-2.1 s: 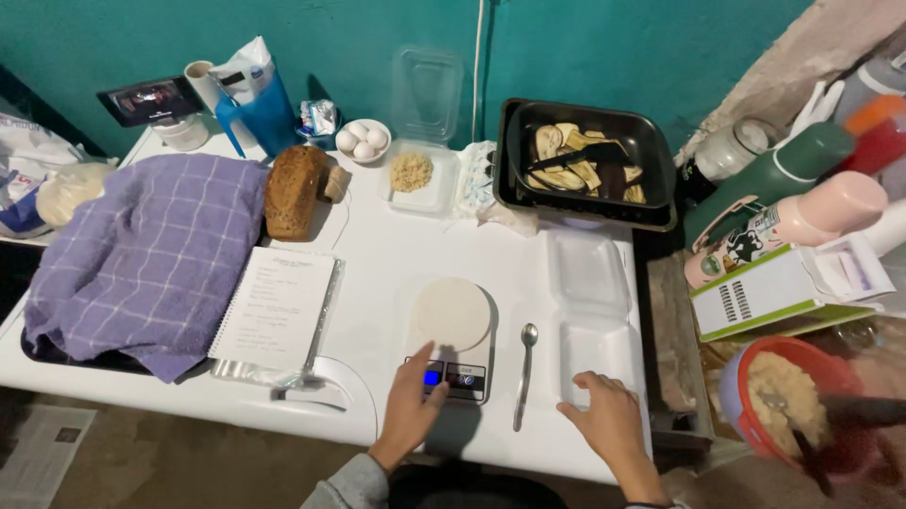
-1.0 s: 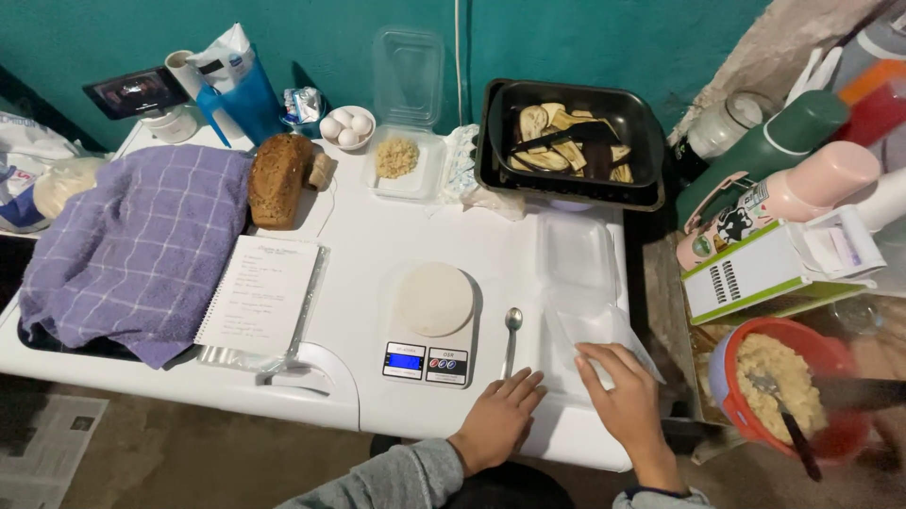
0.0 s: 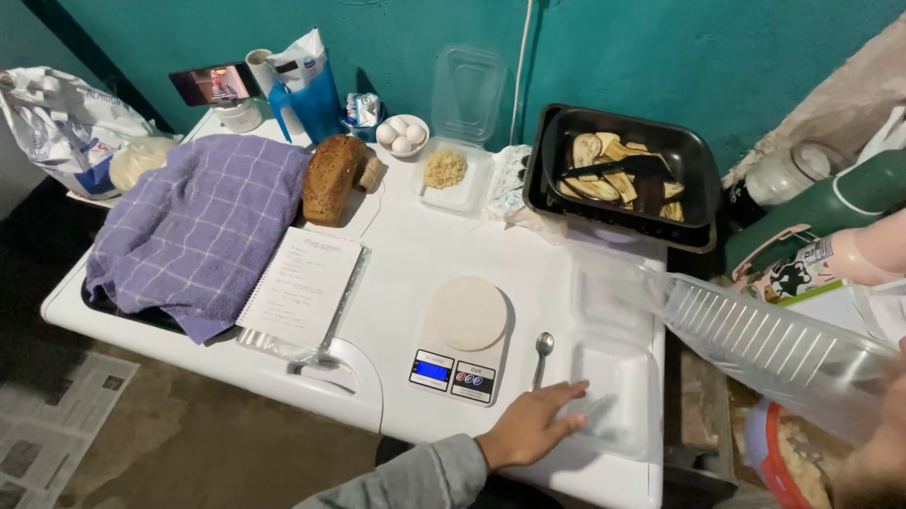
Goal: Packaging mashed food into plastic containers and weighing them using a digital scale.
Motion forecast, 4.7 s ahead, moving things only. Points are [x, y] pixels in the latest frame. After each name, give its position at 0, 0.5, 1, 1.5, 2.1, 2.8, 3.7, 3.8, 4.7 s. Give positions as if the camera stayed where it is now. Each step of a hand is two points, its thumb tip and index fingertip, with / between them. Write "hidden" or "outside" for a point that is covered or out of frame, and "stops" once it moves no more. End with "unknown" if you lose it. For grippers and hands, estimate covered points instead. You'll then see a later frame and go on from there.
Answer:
clear hinged plastic container: [736, 332] [477, 306] [438, 297] [439, 296] [434, 290] stops
metal spoon with black handle: [816, 483] [816, 483] [816, 483] [816, 483] [816, 483] [816, 483] [816, 483] [816, 483] [830, 466]
left hand: [579, 425]/[587, 387] [377, 296]/[409, 293] [372, 311]/[391, 306] [366, 306]/[389, 306] [361, 312]/[388, 321] [362, 339]/[380, 346] [380, 343]/[393, 349] [390, 342]/[402, 349] [674, 469]/[680, 456]
right hand: [809, 366]/[818, 343] [539, 387]/[528, 370] [507, 348]/[496, 342] [503, 342]/[490, 328] [499, 372]/[494, 348] [474, 399]/[473, 370] [512, 419]/[516, 394] [538, 425]/[542, 406] [839, 482]/[858, 488]

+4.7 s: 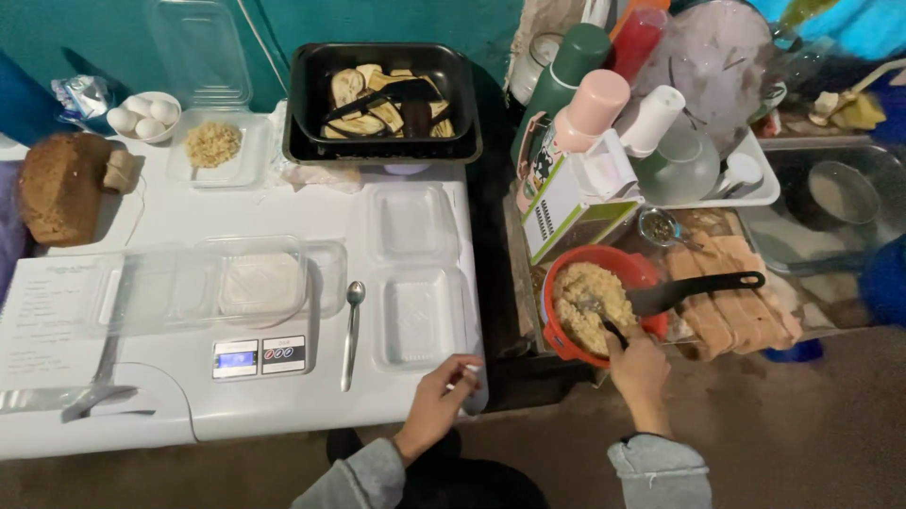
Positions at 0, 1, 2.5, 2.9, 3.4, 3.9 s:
clear hinged plastic container: [219, 283] [219, 283] [219, 283] [218, 290] [236, 281] [465, 289]
metal spoon with black handle: [606, 324] [611, 321] [641, 331] [638, 331] [644, 337] [640, 313]
left hand: [469, 377]/[476, 363] [559, 355]/[538, 308] [218, 356]/[211, 359] [187, 308]/[200, 324] [197, 314]/[198, 307] [430, 305]/[411, 270]
right hand: [609, 334]/[625, 334] [614, 323]/[617, 315] [651, 345]/[656, 340] [646, 352]/[653, 346] [658, 357]/[666, 349] [660, 343]/[667, 325]

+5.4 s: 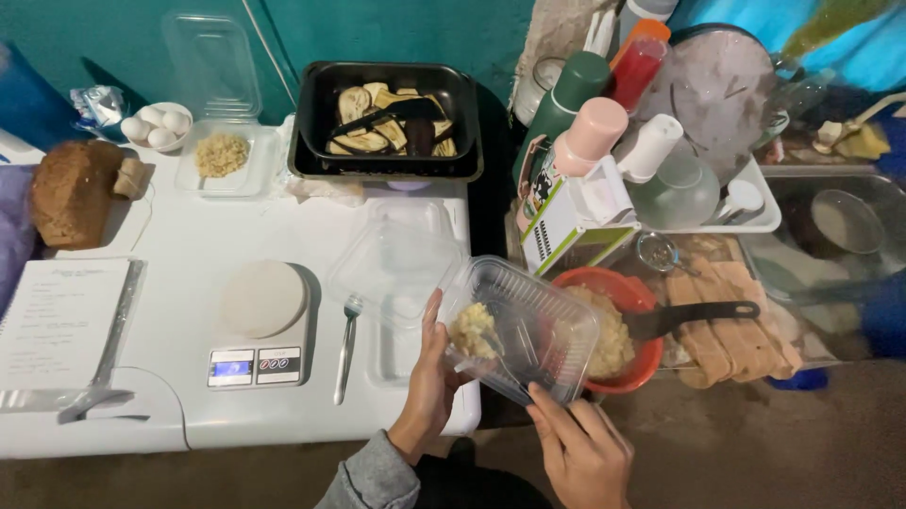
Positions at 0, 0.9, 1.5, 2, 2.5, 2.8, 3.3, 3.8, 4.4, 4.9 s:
clear hinged plastic container: [478, 304] [472, 297] [522, 307] [509, 301] [497, 301] stops
metal spoon with black handle: [512, 376] [657, 355] [630, 349] [635, 349] [659, 331] [568, 356] [558, 365] [569, 357] [571, 352] [648, 328]
left hand: [440, 320]/[439, 289] [437, 312]/[438, 286] [500, 321]/[495, 297] [482, 319]/[474, 293] [473, 316]/[459, 291] [486, 319]/[474, 293] [482, 324]/[469, 294] stops
right hand: [532, 409]/[536, 384] [666, 365]/[674, 353] [638, 356]/[645, 355] [654, 359]/[648, 360] [689, 352]/[686, 342] [582, 383]/[586, 362] [567, 401]/[576, 382] [597, 386]/[602, 373] [601, 375]/[602, 362] [683, 362]/[670, 359]

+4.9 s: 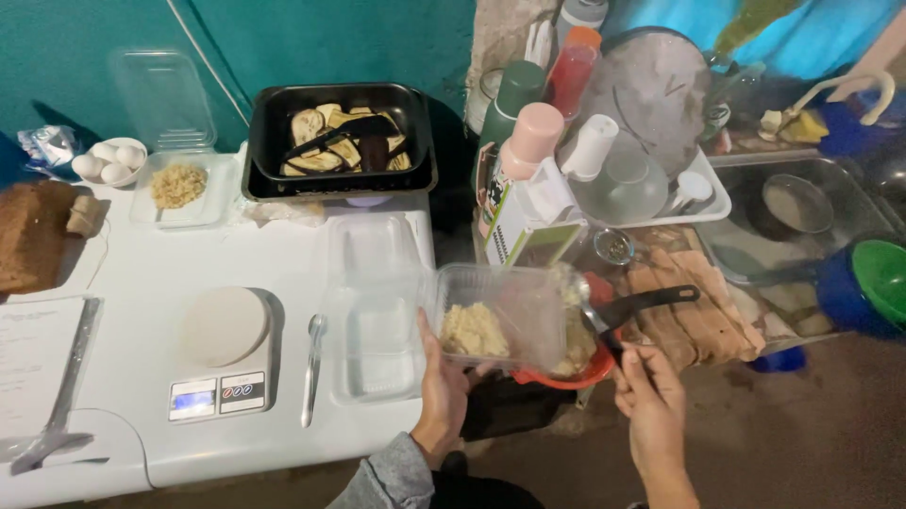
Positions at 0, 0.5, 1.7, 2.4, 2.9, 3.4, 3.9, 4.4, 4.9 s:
clear hinged plastic container: [453, 314] [466, 310] [440, 311] [434, 313] [441, 313] [375, 324] [195, 345] [165, 318] [187, 311]
metal spoon with black handle: [597, 325] [596, 369] [602, 352] [636, 336] [602, 307] [425, 337] [298, 348] [239, 334] [225, 326]
left hand: [428, 334]/[423, 310] [442, 340]/[436, 318] [417, 339]/[400, 316] [418, 341]/[401, 318] [428, 340]/[411, 316] [358, 360]/[346, 331] [179, 378]/[179, 348] [130, 342]/[146, 321] [164, 337]/[182, 320]
right hand: [631, 355]/[621, 354] [601, 375]/[605, 369] [626, 360]/[621, 356] [661, 347]/[656, 341] [630, 325]/[628, 312] [458, 375]/[455, 350] [306, 358]/[308, 338] [251, 339]/[254, 327] [234, 333]/[237, 319]

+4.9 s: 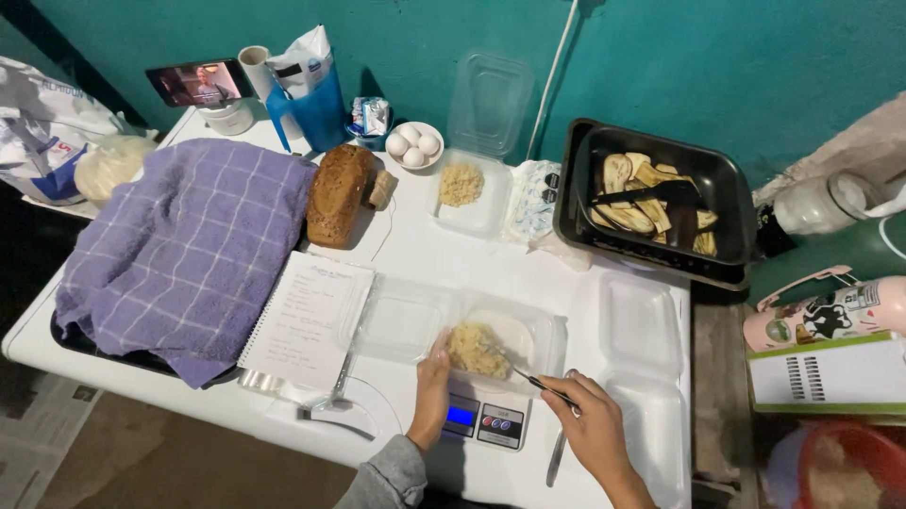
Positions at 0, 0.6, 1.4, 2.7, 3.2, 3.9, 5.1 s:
metal spoon with black handle: [532, 379] [537, 379] [621, 359] outside outside [546, 377] [516, 353]
left hand: [443, 352]/[445, 331] [440, 354]/[445, 336] [391, 378]/[410, 368] outside/[442, 486] [387, 507]/[394, 480] [391, 418]/[397, 399] [429, 372]/[431, 366]
right hand: [545, 392]/[545, 375] [548, 390]/[547, 374] [652, 384]/[627, 378] outside outside [564, 398]/[566, 382] [524, 358]/[523, 350]

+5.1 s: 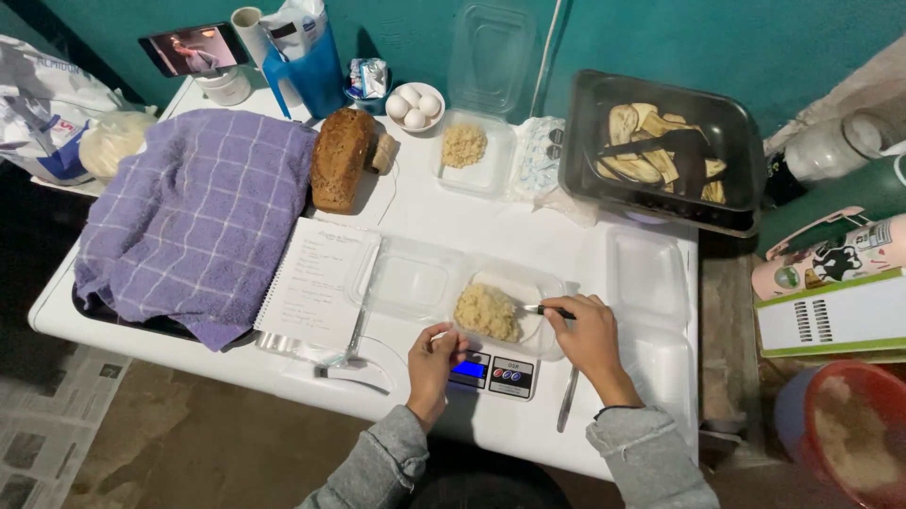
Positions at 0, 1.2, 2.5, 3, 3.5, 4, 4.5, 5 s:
metal spoon with black handle: [538, 308] [532, 294] [542, 315] [536, 311] [535, 309] [553, 302] [567, 297] [620, 306]
left hand: [452, 331]/[452, 326] [453, 332]/[453, 330] [450, 324]/[450, 311] [453, 326]/[453, 313] [453, 327]/[451, 313] [429, 330]/[434, 325] [397, 342]/[404, 335] [403, 347]/[410, 340]
right hand: [546, 312]/[544, 304] [539, 295]/[536, 290] [542, 319]/[546, 314] [538, 317]/[541, 311] [536, 316]/[538, 308] [557, 310]/[558, 303] [579, 309]/[582, 301] [631, 331]/[635, 318]

